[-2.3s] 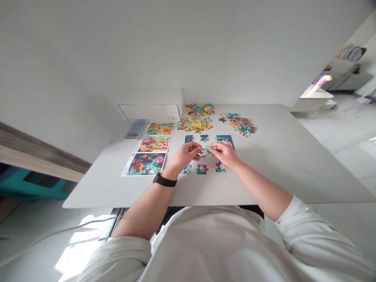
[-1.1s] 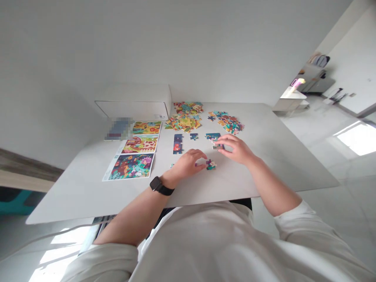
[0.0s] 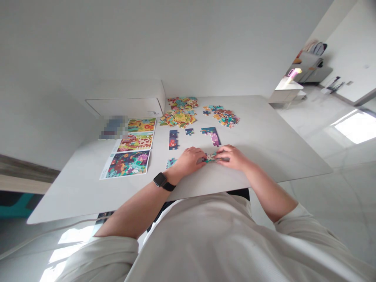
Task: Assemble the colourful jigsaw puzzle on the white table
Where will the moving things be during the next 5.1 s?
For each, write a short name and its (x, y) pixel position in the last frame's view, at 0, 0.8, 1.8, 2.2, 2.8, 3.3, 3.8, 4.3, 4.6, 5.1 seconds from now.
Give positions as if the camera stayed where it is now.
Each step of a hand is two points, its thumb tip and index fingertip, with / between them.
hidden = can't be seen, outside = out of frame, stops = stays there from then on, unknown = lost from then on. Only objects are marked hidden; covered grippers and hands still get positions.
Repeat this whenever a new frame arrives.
white and teal puzzle piece: (214, 157) (213, 157) (209, 159) stops
purple, teal and white puzzle piece: (207, 158) (208, 159) (197, 161) stops
left hand: (205, 163)/(207, 160) (205, 163)/(207, 160) (187, 166)/(189, 160) (185, 168)/(187, 160) (189, 166)/(193, 161) (187, 168)/(191, 160) (174, 168)/(175, 160) (176, 150)/(172, 154) (174, 139)/(168, 152) (188, 109)/(187, 115)
right hand: (217, 162)/(213, 158) (218, 161)/(212, 160) (213, 163)/(207, 162) (211, 164)/(206, 162) (211, 164)/(205, 163) (211, 164)/(205, 163) (212, 164)/(205, 163) (212, 161)/(205, 157) (221, 144)/(215, 141) (219, 119)/(217, 117)

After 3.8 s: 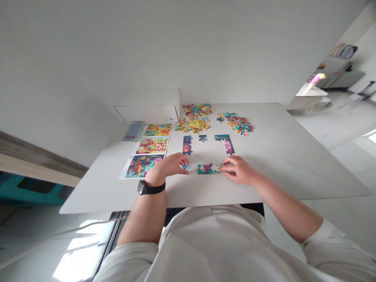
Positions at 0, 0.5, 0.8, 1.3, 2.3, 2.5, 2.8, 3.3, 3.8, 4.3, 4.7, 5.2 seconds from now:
blue and purple leafy puzzle piece: hidden hidden hidden hidden (229, 123) (223, 119) (211, 121) (208, 124) (208, 126) (214, 136) (203, 144) (207, 150)
left hand: (187, 173)/(188, 165) (190, 156)/(186, 159) (189, 145)/(183, 157) (205, 117)/(204, 122) (200, 118)/(201, 118) (199, 117)/(199, 118) (204, 119)/(202, 122) (204, 123)/(202, 127) (204, 125)/(202, 128) (208, 132)/(205, 139) (195, 142)/(194, 149) (184, 142)/(183, 149)
right hand: (225, 172)/(218, 170) (225, 169)/(219, 165) (236, 152)/(229, 149) (233, 126)/(231, 124) (231, 120)/(230, 124) (225, 115)/(224, 120) (212, 115)/(214, 122) (210, 121)/(212, 126) (211, 123)/(211, 126) (215, 141)/(209, 135) (207, 153)/(200, 143) (210, 155)/(205, 147)

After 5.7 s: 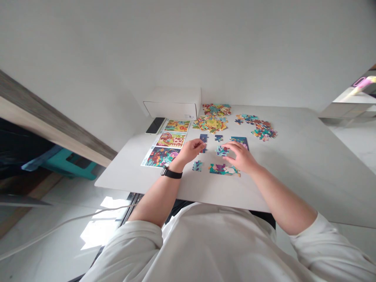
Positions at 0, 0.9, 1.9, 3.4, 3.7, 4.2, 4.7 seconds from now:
blue and purple leafy puzzle piece: (223, 151) (221, 152) (217, 152) (204, 149) (209, 153) (215, 156) (208, 163)
left hand: (205, 145)/(202, 150) (209, 151)/(208, 153) (216, 159)/(211, 160) (203, 144)/(203, 146) (209, 148)/(208, 150) (214, 152)/(210, 154) (205, 153)/(204, 156)
right hand: (223, 157)/(220, 148) (222, 158)/(218, 148) (224, 154)/(221, 147) (221, 157)/(218, 156) (220, 159)/(217, 153) (220, 157)/(220, 151) (213, 167)/(208, 165)

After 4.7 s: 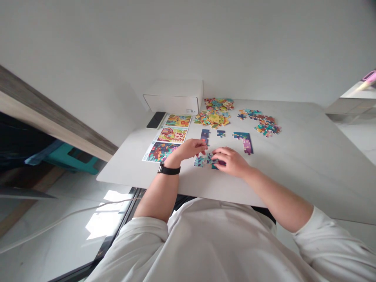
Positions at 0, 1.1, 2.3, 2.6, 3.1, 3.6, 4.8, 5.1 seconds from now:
teal and purple puzzle piece: (215, 164) hidden (225, 165) stops
left hand: (207, 149)/(206, 152) (202, 161)/(200, 157) (202, 162)/(204, 159) (204, 162)/(204, 159) (203, 144)/(203, 144) (205, 142)/(204, 142) (213, 127)/(214, 123) (208, 135)/(210, 133)
right hand: (215, 163)/(211, 161) (209, 168)/(205, 165) (225, 170)/(220, 166) (227, 168)/(222, 163) (248, 141)/(246, 136) (237, 139)/(233, 134) (254, 133)/(250, 131) (273, 131)/(269, 128)

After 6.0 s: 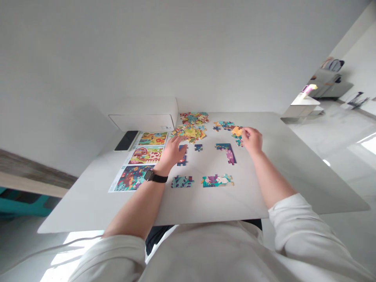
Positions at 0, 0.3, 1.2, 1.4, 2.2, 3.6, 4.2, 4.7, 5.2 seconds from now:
orange and green puzzle piece: (237, 132) (221, 141) (204, 162) (204, 163) (202, 162) (198, 183) stops
left hand: (186, 145)/(187, 139) (196, 144)/(196, 146) (201, 170)/(202, 156) (200, 170)/(201, 159) (199, 169)/(198, 159) (189, 181)/(186, 178) (191, 181)/(187, 179) (192, 182)/(187, 180) (184, 177)/(183, 172)
right hand: (242, 131)/(239, 132) (230, 137)/(225, 138) (206, 160)/(207, 159) (207, 160)/(207, 159) (206, 167)/(202, 161) (202, 187)/(196, 183) (202, 186)/(196, 183) (202, 186)/(199, 184) (220, 176)/(215, 170)

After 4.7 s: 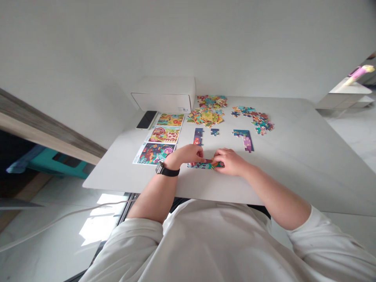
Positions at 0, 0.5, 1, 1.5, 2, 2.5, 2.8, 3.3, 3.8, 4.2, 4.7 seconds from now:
orange and purple patterned puzzle piece: hidden hidden hidden hidden hidden hidden hidden (262, 115) (258, 118) (271, 117) (271, 117)
left hand: (206, 163)/(201, 161) (199, 158)/(199, 153) (190, 167)/(192, 160) (192, 165)/(193, 160) (197, 155)/(197, 151) (212, 136)/(212, 138) (208, 139)/(209, 141) stops
right hand: (215, 169)/(213, 166) (235, 161)/(231, 155) (246, 169)/(243, 165) (247, 169)/(244, 167) (249, 165)/(245, 161) (260, 144)/(258, 138) (267, 128)/(267, 123) (256, 119)/(260, 116) (260, 119)/(258, 118) (270, 118)/(266, 116) (269, 119)/(269, 117)

